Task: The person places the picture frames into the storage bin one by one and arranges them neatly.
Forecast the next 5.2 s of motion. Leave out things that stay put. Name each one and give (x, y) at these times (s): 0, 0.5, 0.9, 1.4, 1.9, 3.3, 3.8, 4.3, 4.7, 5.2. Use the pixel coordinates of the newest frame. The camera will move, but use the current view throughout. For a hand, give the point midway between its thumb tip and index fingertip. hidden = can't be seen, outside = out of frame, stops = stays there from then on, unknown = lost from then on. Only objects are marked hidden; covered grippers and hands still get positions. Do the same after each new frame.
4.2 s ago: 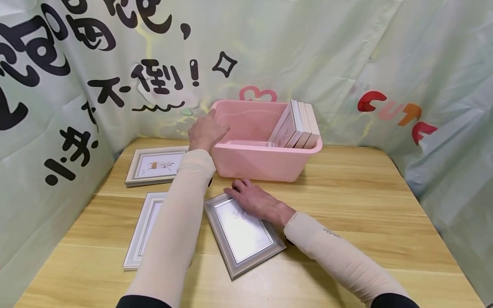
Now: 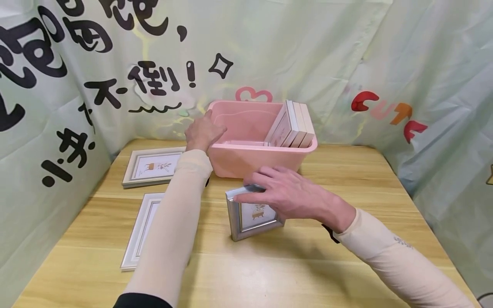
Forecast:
silver-gray picture frame: (256, 211) (260, 213) (264, 213) (266, 213) (271, 208) (299, 115) (298, 93) (293, 100) (288, 105) (289, 111)
right hand: (257, 197) (261, 200) (263, 199) (263, 201) (267, 192) (317, 79) (325, 56) (317, 66) (311, 71) (310, 78)

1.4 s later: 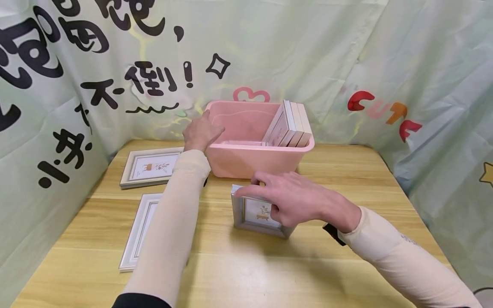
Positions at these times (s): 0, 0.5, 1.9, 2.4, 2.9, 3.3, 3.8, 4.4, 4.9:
silver-gray picture frame: (263, 212) (268, 207) (295, 115) (294, 93) (289, 100) (285, 105) (286, 111) (281, 118) (277, 125)
right hand: (261, 200) (265, 191) (313, 79) (321, 56) (313, 66) (308, 71) (306, 78) (296, 88) (289, 95)

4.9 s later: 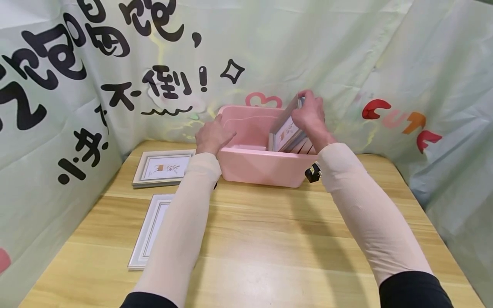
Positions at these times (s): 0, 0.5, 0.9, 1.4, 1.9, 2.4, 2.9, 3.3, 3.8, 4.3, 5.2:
silver-gray picture frame: (289, 130) (287, 133) (285, 136) (283, 138) (282, 139) (282, 138) (286, 136) stops
left hand: (231, 121) (231, 121) (232, 121) (231, 121) (231, 121) (232, 121) (232, 121) (232, 121) (230, 120) (225, 121) (201, 160)
right hand: (303, 101) (299, 106) (296, 109) (293, 111) (292, 117) (290, 112) (294, 120) (306, 134) (312, 141) stops

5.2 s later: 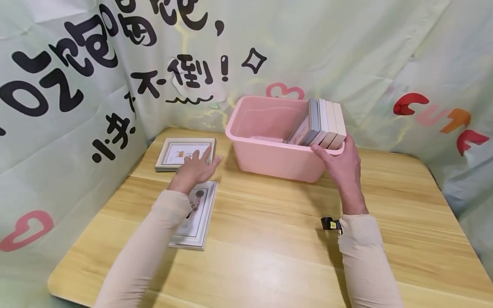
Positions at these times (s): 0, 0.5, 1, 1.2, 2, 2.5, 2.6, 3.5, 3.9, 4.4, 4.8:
white picture frame: (190, 215) (186, 214) (183, 217) (180, 217) (186, 212) (188, 204) (188, 203) (192, 186) (195, 181) stops
left hand: (218, 150) (216, 189) (215, 194) (215, 194) (216, 189) (217, 181) (217, 180) (209, 168) (207, 169) (206, 165) (198, 162)

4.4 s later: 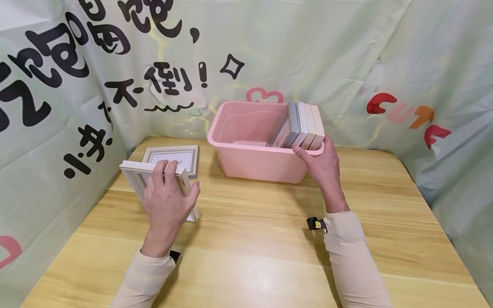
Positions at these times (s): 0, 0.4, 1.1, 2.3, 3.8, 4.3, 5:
white picture frame: (162, 192) (162, 193) (162, 193) (159, 206) (130, 209) (130, 208) (140, 191)
left hand: (187, 172) (178, 170) (172, 171) (164, 172) (128, 180) (128, 179) (144, 160)

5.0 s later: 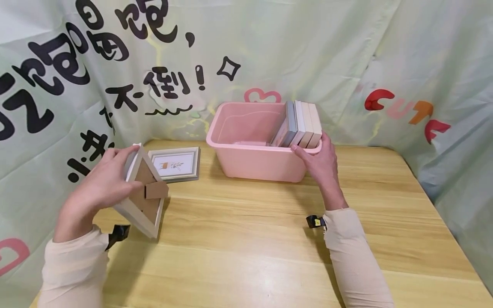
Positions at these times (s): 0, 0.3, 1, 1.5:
white picture frame: (139, 192) (146, 175) (159, 127) (188, 99)
left hand: (142, 162) (148, 142) (155, 82) (181, 52)

